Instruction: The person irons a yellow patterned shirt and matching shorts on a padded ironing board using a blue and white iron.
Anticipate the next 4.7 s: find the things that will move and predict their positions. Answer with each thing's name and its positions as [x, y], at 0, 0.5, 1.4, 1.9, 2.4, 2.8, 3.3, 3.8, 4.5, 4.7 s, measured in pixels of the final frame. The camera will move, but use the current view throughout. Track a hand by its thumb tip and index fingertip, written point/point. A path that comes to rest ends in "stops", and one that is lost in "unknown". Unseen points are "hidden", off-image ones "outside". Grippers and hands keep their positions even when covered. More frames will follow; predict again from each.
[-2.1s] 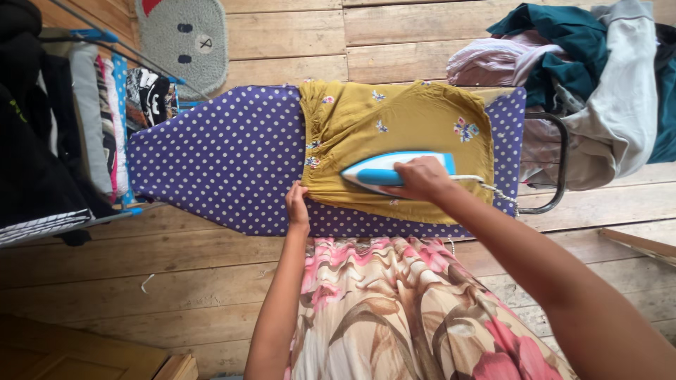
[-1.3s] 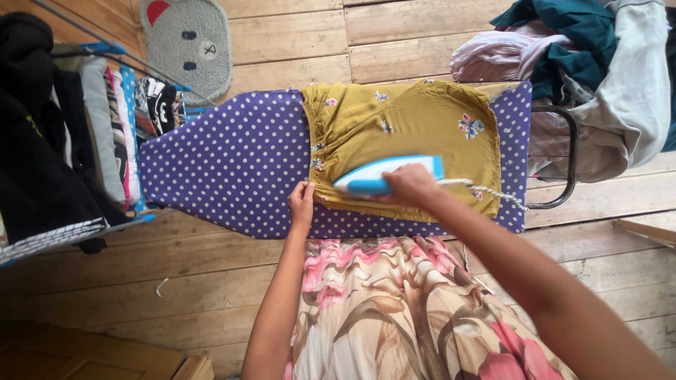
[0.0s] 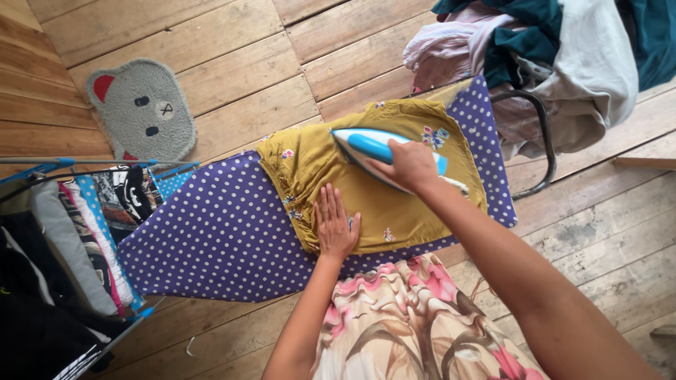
blue and white iron: [387, 156] [393, 176] [458, 172] [458, 161] [418, 146] [369, 147] [422, 141] [439, 174] [466, 163] [458, 136]
right hand: [369, 161]/[393, 153] [381, 183]/[402, 181] [446, 186]/[467, 171] [444, 189]/[465, 177] [406, 156]/[432, 151] [349, 153]/[374, 153] [404, 159]/[427, 152] [417, 178]/[436, 183] [445, 168]/[463, 169] [441, 139]/[456, 143]

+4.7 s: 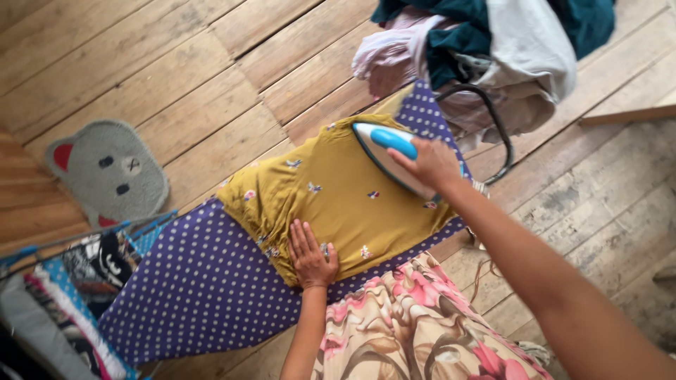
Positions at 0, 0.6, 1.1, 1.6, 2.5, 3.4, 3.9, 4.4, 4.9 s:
blue and white iron: [399, 154] [375, 164] [334, 173] [449, 165] [493, 142] stops
yellow floral garment: [338, 198] [338, 198] [338, 198] [338, 198] [342, 217] [326, 237] [385, 19] [320, 170] [321, 197]
left hand: [328, 244]/[301, 224] [331, 246]/[303, 225] [331, 242]/[305, 224] [330, 243]/[303, 223] [448, 261]/[441, 253] outside [128, 295]/[143, 278] [276, 290]/[278, 276] [335, 268]/[339, 252]
right hand: [391, 153]/[409, 152] [356, 175]/[380, 167] [305, 179]/[333, 172] [449, 160]/[468, 169] [411, 182]/[405, 162] [459, 76]/[429, 71] outside [397, 220]/[396, 220] [374, 232]/[376, 228]

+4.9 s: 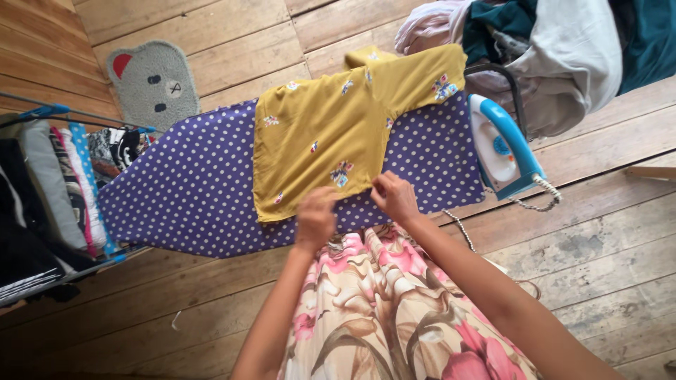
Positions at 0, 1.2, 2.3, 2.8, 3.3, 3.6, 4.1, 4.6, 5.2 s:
blue and white iron: [505, 148] [461, 148] [424, 167] [410, 170] [404, 184] [416, 151] [374, 177] [395, 157] [336, 196]
left hand: [328, 210]/[335, 193] [389, 195]/[388, 194] [390, 209]/[395, 190] [378, 222]/[384, 208] [278, 217]/[272, 223] [283, 207]/[277, 212] [279, 210]/[275, 211] [283, 216]/[281, 212] [276, 221]/[274, 215]
right hand: [373, 188]/[375, 185] [450, 140]/[471, 137] [410, 171]/[431, 161] [392, 184]/[412, 170] [388, 207]/[404, 191] [397, 162]/[415, 148] [355, 206]/[372, 187] [374, 172]/[390, 157] [308, 225]/[324, 207]

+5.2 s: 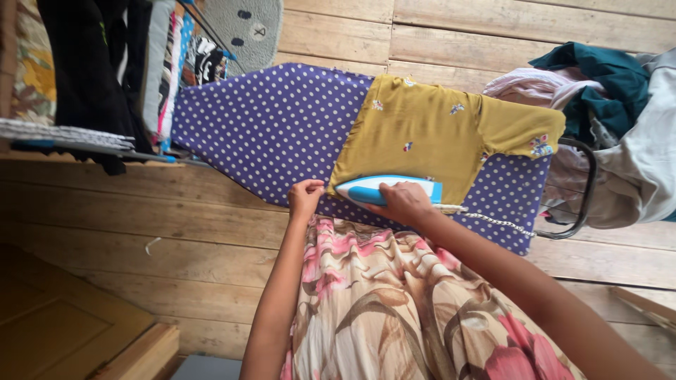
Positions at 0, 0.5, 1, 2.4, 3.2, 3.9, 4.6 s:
blue and white iron: [388, 193] [422, 177] [411, 188] [350, 128] [387, 132] [460, 161] [434, 121]
left hand: [322, 188]/[321, 183] [309, 175]/[307, 169] [309, 174]/[308, 170] [304, 167]/[303, 122] [304, 169]/[303, 122] [334, 150]/[316, 119] [373, 171]/[369, 138]
right hand: [366, 206]/[387, 197] [404, 171]/[425, 170] [393, 189]/[414, 185] [350, 112]/[350, 129] [386, 117]/[401, 131] [458, 144]/[474, 166] [418, 121]/[442, 128]

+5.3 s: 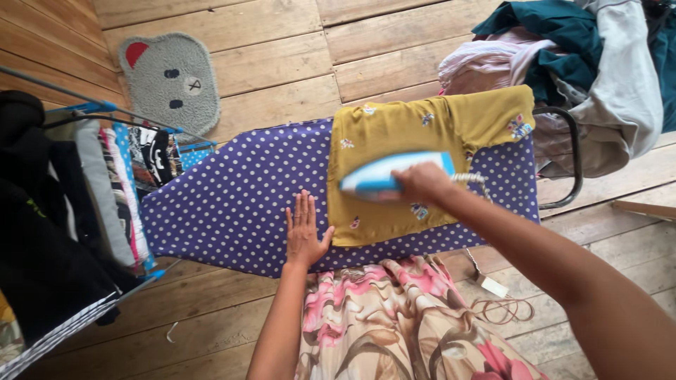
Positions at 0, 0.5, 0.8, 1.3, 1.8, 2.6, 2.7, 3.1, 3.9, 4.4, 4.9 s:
blue and white iron: [395, 177] [354, 198] [343, 183] [361, 202] [407, 215] [462, 233] [460, 234] [397, 250] [410, 235] [432, 196] [360, 190]
left hand: [333, 228]/[308, 195] [314, 221]/[297, 192] [311, 227]/[294, 193] [310, 226]/[295, 192] [311, 205]/[288, 185] [350, 230]/[343, 204] [338, 234]/[331, 208] [294, 245]/[276, 226] [314, 242]/[304, 231] [341, 235]/[311, 202] [307, 238]/[309, 199]
right hand: [383, 200]/[399, 180] [348, 189]/[351, 195] [336, 171]/[339, 186] [354, 194]/[376, 191] [392, 217]/[412, 216] [451, 256]/[466, 239] [449, 264]/[466, 246] [380, 278]/[399, 259] [393, 252]/[413, 234] [421, 211]/[443, 199] [352, 178]/[354, 186]

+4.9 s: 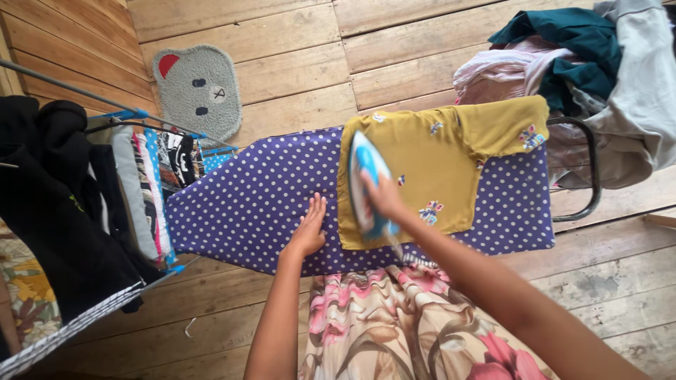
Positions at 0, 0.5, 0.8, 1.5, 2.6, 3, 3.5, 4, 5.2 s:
blue and white iron: [371, 186] [362, 172] [390, 214] [377, 207] [539, 190] stops
yellow floral garment: [416, 169] [416, 169] [416, 169] [416, 169] [395, 161] [373, 184] [365, 182] [382, 181] [393, 182]
left hand: [319, 233]/[323, 196] [315, 234]/[322, 197] [315, 232]/[323, 197] [326, 220]/[322, 192] [329, 249]/[330, 246] [294, 310]/[294, 296] [401, 232]/[407, 219] [409, 234]/[411, 231] [467, 247]/[467, 239]
right hand: [363, 173]/[366, 182] [350, 160]/[358, 174] [378, 219]/[396, 212] [378, 224]/[393, 215] [497, 190]/[506, 171] [448, 222]/[451, 215] [440, 211]/[442, 203] [468, 218]/[470, 219] [502, 95]/[512, 96]

